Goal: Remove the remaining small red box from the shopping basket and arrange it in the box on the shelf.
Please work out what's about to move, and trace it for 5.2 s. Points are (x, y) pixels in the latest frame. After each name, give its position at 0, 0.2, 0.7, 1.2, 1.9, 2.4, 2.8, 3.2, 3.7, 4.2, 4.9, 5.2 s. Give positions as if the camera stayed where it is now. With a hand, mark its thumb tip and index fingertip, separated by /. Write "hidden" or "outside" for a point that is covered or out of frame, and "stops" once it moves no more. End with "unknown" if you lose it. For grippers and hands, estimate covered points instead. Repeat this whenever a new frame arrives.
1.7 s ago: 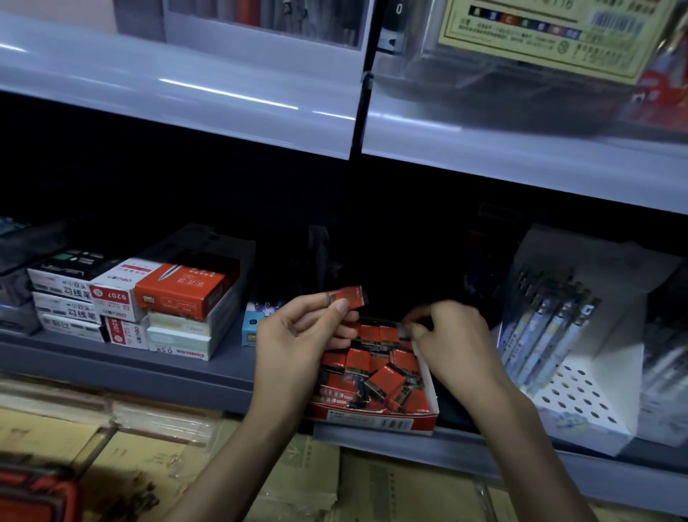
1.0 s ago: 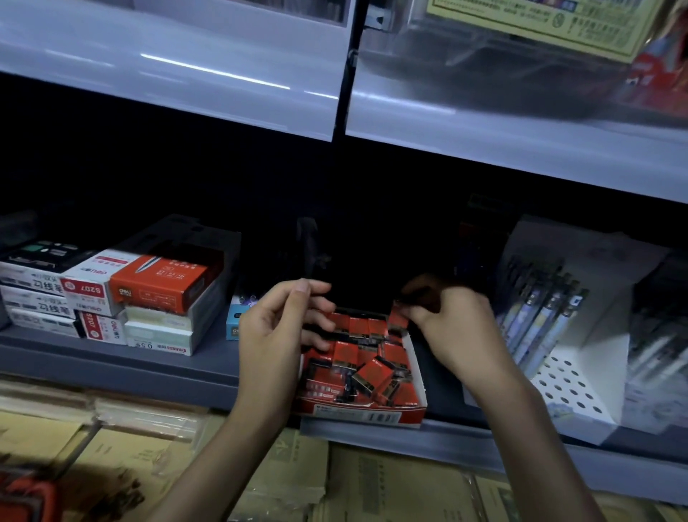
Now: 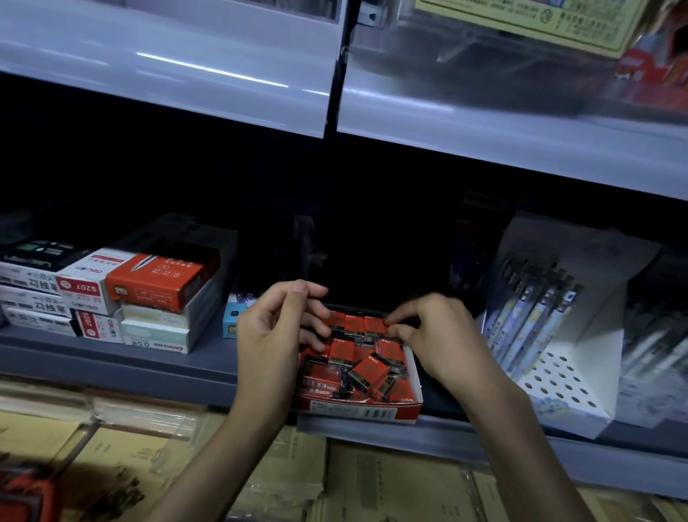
small red box with black ends: (390, 351) (390, 351) (394, 347) (393, 319) (394, 330) hidden hidden hidden hidden hidden hidden hidden
small red box with black ends: (342, 351) (342, 351) (342, 351) (342, 351) (342, 351) (342, 351) (327, 345) (327, 345) (333, 331) hidden hidden hidden
left hand: (299, 287)/(323, 292) (298, 288)/(322, 293) (297, 290)/(320, 294) (283, 286)/(308, 292) (279, 287)/(303, 293) (271, 283)/(296, 290) (249, 279)/(273, 284) (248, 279)/(272, 285) (253, 283)/(278, 289) (260, 291)/(285, 298) (264, 290)/(289, 299) (267, 292)/(291, 302)
right hand: (390, 325)/(385, 316) (391, 317)/(388, 311) (388, 341)/(399, 328) (390, 308)/(393, 300) (386, 331)/(391, 317) (347, 315)/(351, 309) (302, 347)/(318, 338) (310, 357)/(332, 331) (322, 329)/(327, 323) (318, 357)/(321, 335) (335, 329)/(331, 319) (356, 323)/(359, 317)

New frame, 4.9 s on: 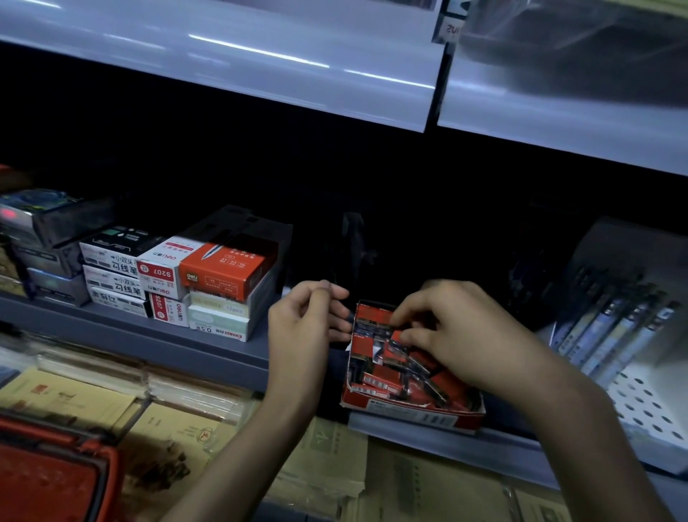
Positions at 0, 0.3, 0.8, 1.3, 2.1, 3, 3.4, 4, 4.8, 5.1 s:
small red box with black ends: (401, 339) (404, 332) (399, 319) (376, 327) (364, 337) stops
small red box with black ends: (423, 362) (423, 362) (423, 362) (423, 362) (423, 362) (423, 362) (423, 362) (431, 361) (361, 301) (333, 291)
left hand: (322, 286)/(345, 296) (325, 287)/(348, 299) (327, 288)/(348, 298) (321, 288)/(343, 296) (322, 287)/(345, 297) (323, 288)/(346, 300) (324, 288)/(347, 300) (332, 290)/(353, 303) (354, 292)/(361, 293) (330, 281)/(338, 283)
right hand: (392, 329)/(387, 318) (413, 324)/(414, 319) (400, 314)/(411, 305) (384, 315)/(383, 304) (364, 333)/(369, 325) (351, 347)/(361, 335) (393, 323)/(389, 320) (409, 363)/(432, 349) (389, 313)/(393, 298) (369, 354)/(374, 345)

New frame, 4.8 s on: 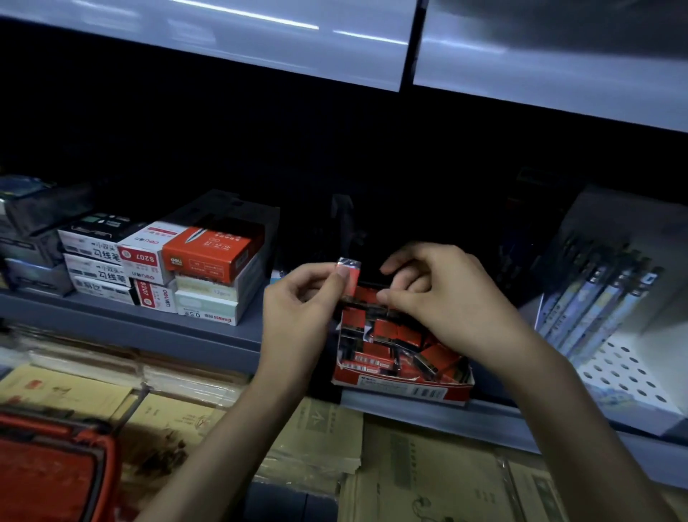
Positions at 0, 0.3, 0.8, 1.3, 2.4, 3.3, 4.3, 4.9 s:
small red box with black ends: (347, 277) (323, 268) (336, 274) (333, 273) (312, 268) (289, 269) (294, 273) (300, 275)
small red box with black ends: (385, 329) (384, 329) (383, 328) (382, 327) (366, 263) (336, 261) (341, 266) (347, 270)
small red box with black ends: hidden hidden hidden hidden (389, 338) (395, 289) (379, 326) (376, 330)
left hand: (342, 271)/(349, 272) (317, 261)/(326, 262) (329, 267)/(336, 270) (326, 264)/(335, 268) (347, 269)/(345, 258) (322, 263)/(318, 259) (327, 267)/(323, 262) (333, 273)/(328, 267)
right hand: (377, 290)/(381, 276) (359, 332)/(364, 324) (374, 342)/(361, 321) (378, 328)/(366, 316) (397, 262)/(394, 251) (395, 282)/(405, 272) (383, 315)/(386, 304) (376, 319)/(378, 314)

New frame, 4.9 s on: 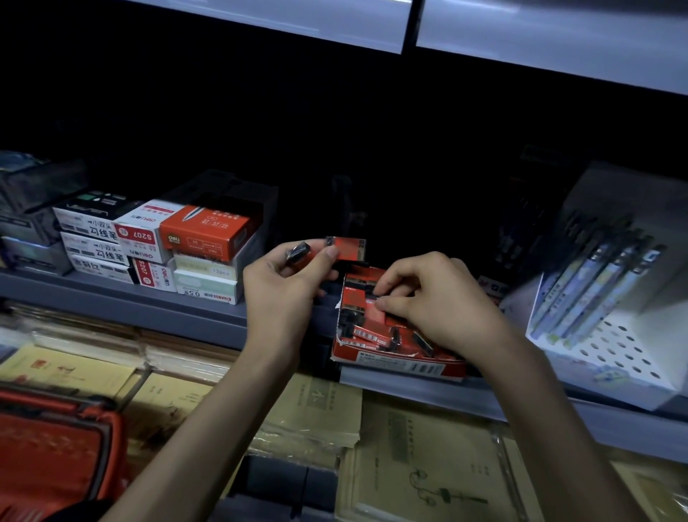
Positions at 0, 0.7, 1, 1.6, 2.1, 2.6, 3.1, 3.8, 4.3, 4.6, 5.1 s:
small red box with black ends: (299, 254) (304, 252) (325, 253) (310, 254) (311, 254) (310, 255) (315, 255) (336, 259) (365, 267) (396, 273) (377, 301)
small red box with black ends: (346, 249) (353, 247) (380, 251) (390, 293) (404, 276) (382, 299) (377, 308) (377, 312) (376, 310) (376, 309) hidden
left hand: (332, 252)/(327, 246) (339, 252)/(335, 244) (360, 258)/(361, 249) (337, 251)/(340, 254) (339, 251)/(341, 254) (337, 253)/(341, 253) (346, 258)/(337, 255) (357, 267)/(340, 250) (373, 287)/(371, 251) (338, 275)/(359, 252) (343, 275)/(358, 261)
right hand: (376, 299)/(377, 294) (398, 287)/(372, 290) (382, 251)/(386, 237) (399, 287)/(399, 271) (406, 271)/(391, 247) (392, 287)/(374, 274) (381, 295)/(376, 289) (399, 296)/(369, 292) (383, 266)/(380, 247) (410, 259)/(398, 244) (374, 287)/(379, 290)

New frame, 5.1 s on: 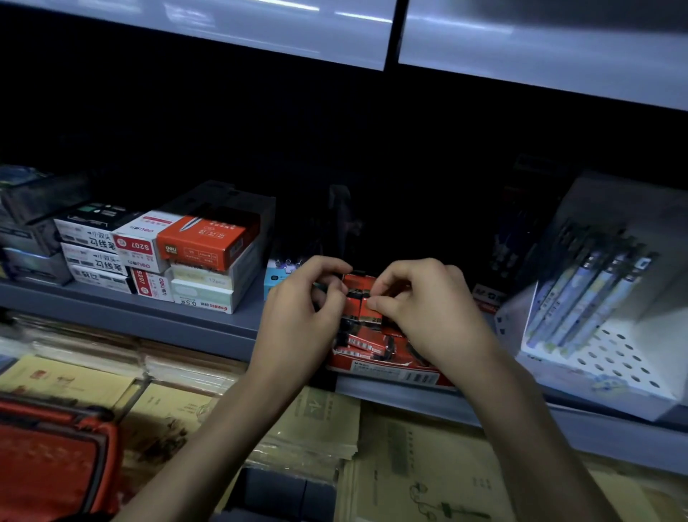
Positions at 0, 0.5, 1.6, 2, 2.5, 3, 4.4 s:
small red box with black ends: hidden hidden (432, 286) (408, 284) (394, 316) stops
left hand: (338, 283)/(352, 270) (334, 282)/(353, 274) (332, 283)/(351, 268) (329, 282)/(341, 258) (329, 285)/(343, 260) (330, 284)/(347, 265) (329, 283)/(348, 269)
right hand: (369, 295)/(373, 299) (379, 295)/(376, 291) (423, 283)/(425, 271) (420, 281)/(413, 269) (399, 299)/(394, 297) (426, 278)/(422, 273) (395, 304)/(392, 296)

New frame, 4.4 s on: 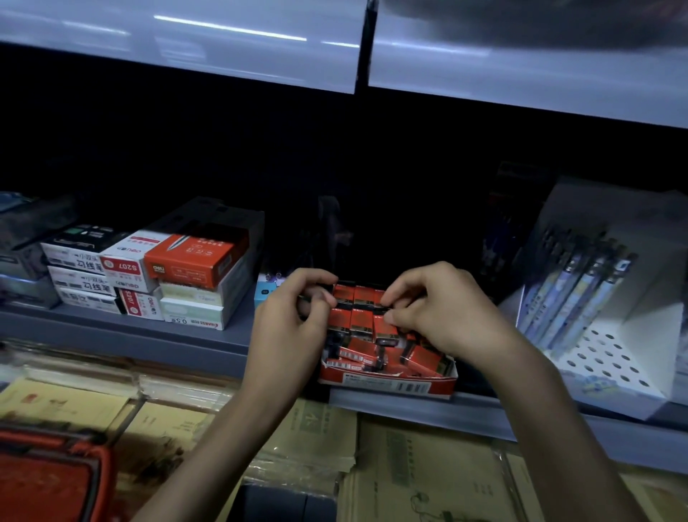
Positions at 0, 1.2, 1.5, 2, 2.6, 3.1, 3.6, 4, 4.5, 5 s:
small red box with black ends: (410, 330) (410, 330) (410, 330) (416, 323) (422, 314) (411, 325) (409, 330) (405, 334) (403, 340) (401, 340)
right hand: (385, 314)/(381, 306) (377, 336)/(381, 317) (426, 318)/(422, 314) (391, 328)/(425, 336) (427, 311)/(430, 324) (412, 315)/(417, 303) (406, 315)/(401, 307) (401, 316)/(394, 307) (399, 326)/(397, 319) (438, 328)/(398, 334)

